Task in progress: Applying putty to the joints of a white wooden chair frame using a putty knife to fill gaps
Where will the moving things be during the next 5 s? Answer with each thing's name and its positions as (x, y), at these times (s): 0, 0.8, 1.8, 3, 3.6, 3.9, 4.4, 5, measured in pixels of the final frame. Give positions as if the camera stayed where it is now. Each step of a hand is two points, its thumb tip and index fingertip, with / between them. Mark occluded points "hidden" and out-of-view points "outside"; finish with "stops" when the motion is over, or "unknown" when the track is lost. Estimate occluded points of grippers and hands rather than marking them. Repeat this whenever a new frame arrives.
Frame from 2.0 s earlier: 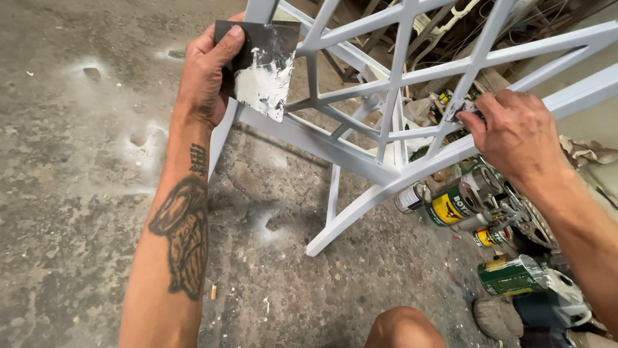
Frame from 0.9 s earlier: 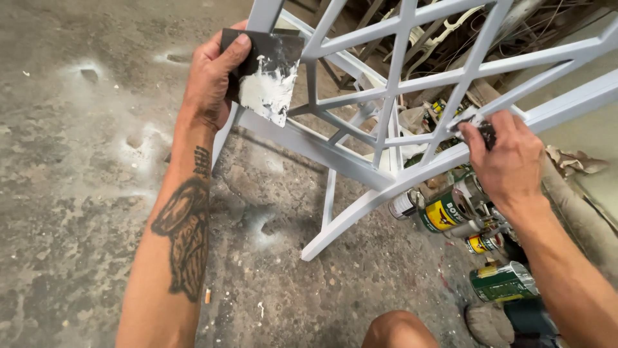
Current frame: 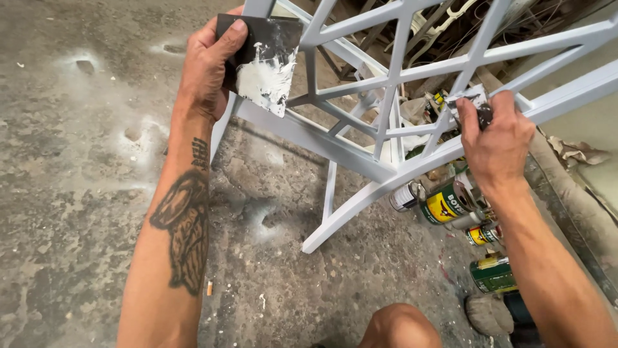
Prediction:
wide black scraper plate with white putty: (261, 63) (261, 64) (265, 67) (378, 188) (351, 224) (355, 227) (313, 216) (299, 226)
small putty knife: (472, 107) (477, 110) (445, 142) (400, 237) (376, 244) (346, 249) (351, 249) (338, 255)
left hand: (244, 25)/(252, 11) (246, 27)/(252, 10) (250, 30)/(257, 12) (373, 169)/(368, 163) (343, 213)/(339, 209) (356, 217)/(331, 188) (315, 234)/(298, 205) (269, 233)/(264, 220)
right hand: (462, 99)/(481, 111) (466, 101)/(486, 117) (445, 137)/(449, 154) (404, 215)/(400, 224) (381, 240)/(376, 256) (344, 241)/(351, 261) (360, 251)/(348, 238) (345, 255)/(329, 261)

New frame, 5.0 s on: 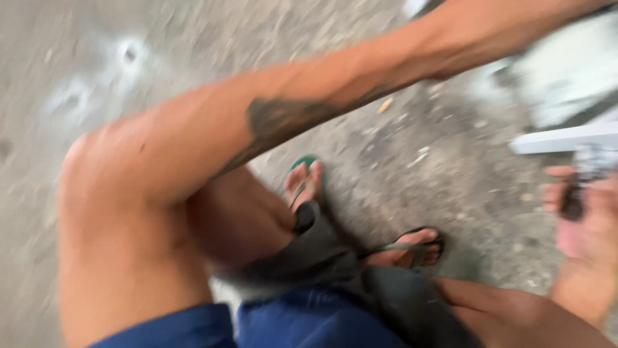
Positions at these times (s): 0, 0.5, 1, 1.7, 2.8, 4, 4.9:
wide black scraper plate with white putty: (570, 68) (527, 61) (580, 107) (566, 132) (540, 120) (522, 107) (505, 38)
small putty knife: (584, 179) (585, 152) (617, 200) outside (544, 175) outside outside
left hand: (500, 46)/(513, 23) (548, 30)/(575, 1) (587, 96)/(602, 64) (567, 122)/(585, 102) (539, 111)/(555, 94) (521, 87)/(524, 91) (531, 8)/(531, 7)
right hand: (597, 187)/(558, 175) (589, 175)/(594, 147) (602, 207)/outside (608, 194)/outside (536, 179)/(555, 160) outside outside

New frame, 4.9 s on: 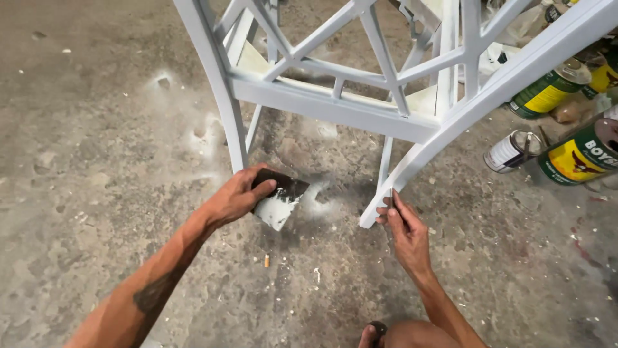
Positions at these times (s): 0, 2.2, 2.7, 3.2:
wide black scraper plate with white putty: (278, 199) hidden hidden (265, 116)
small putty knife: (392, 201) hidden hidden (522, 164)

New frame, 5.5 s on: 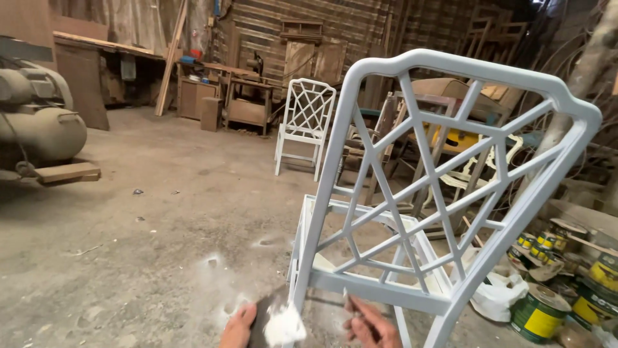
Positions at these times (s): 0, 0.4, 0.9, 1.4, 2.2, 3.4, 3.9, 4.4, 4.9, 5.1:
wide black scraper plate with white putty: (278, 319) (320, 215) (344, 204) stops
small putty knife: (350, 307) (426, 167) (419, 143) (416, 143) (418, 136) (420, 136) (432, 150) (433, 133) (435, 133) (441, 147)
left hand: (258, 296)/(265, 296) (303, 192)/(307, 196) (338, 176)/(336, 181) stops
right hand: (356, 316)/(354, 293) (416, 172)/(429, 157) (406, 145)/(424, 126) (403, 147)/(421, 127) (405, 144)/(418, 128) (405, 142)/(418, 125) (420, 155)/(438, 136) (416, 145)/(430, 124) (420, 143)/(434, 126) (429, 155)/(441, 137)

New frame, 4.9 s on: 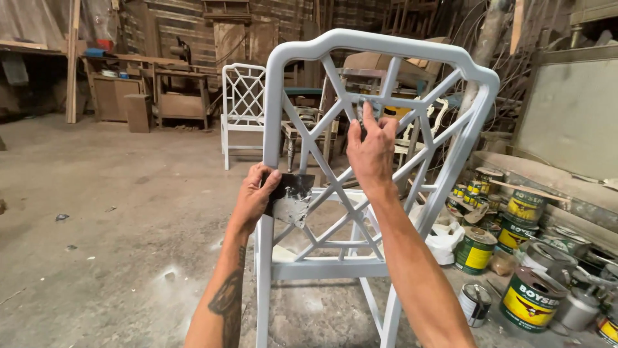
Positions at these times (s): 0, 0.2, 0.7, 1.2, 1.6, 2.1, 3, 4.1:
wide black scraper plate with white putty: (289, 198) (289, 199) (290, 198) (289, 200) (288, 199) (288, 199) (258, 228) (251, 214)
small putty knife: (366, 113) (372, 127) (433, 119) (429, 120) (431, 118) (421, 118) (406, 127) (410, 149)
left hand: (280, 173)/(280, 180) (280, 172)/(279, 179) (280, 173)/(279, 180) (281, 173)/(280, 181) (280, 173)/(280, 180) (281, 174)/(279, 181) (237, 206)/(241, 213) (225, 192)/(234, 199)
right hand: (354, 125)/(364, 106) (363, 136)/(372, 116) (427, 133)/(428, 110) (421, 130)/(423, 109) (423, 130)/(427, 111) (415, 129)/(417, 113) (396, 133)/(395, 120) (404, 154)/(418, 128)

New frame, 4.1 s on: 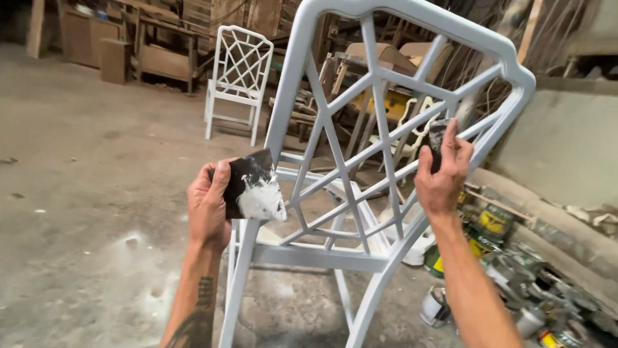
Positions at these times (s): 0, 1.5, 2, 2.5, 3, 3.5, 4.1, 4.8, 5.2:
wide black scraper plate with white putty: (251, 188) (245, 198) (273, 190) (274, 198) (261, 189) (264, 184) (273, 189) (272, 115) (298, 102)
small putty knife: (438, 141) (390, 120) (312, 205) (317, 203) (333, 193) (338, 194) (322, 205) (352, 177) (374, 159)
left hand: (224, 158)/(234, 167) (222, 170)/(228, 185) (239, 175)/(248, 177) (261, 179)/(262, 174) (249, 171)/(251, 165) (251, 172)/(252, 160) (266, 181)/(271, 163) (263, 92)/(271, 93) (295, 81)/(302, 88)
right hand: (430, 146)/(453, 118) (381, 129)/(398, 103) (313, 219)/(302, 201) (318, 224)/(304, 195) (338, 212)/(331, 183) (343, 214)/(338, 184) (319, 225)/(311, 196) (349, 190)/(349, 165) (371, 170)/(374, 149)

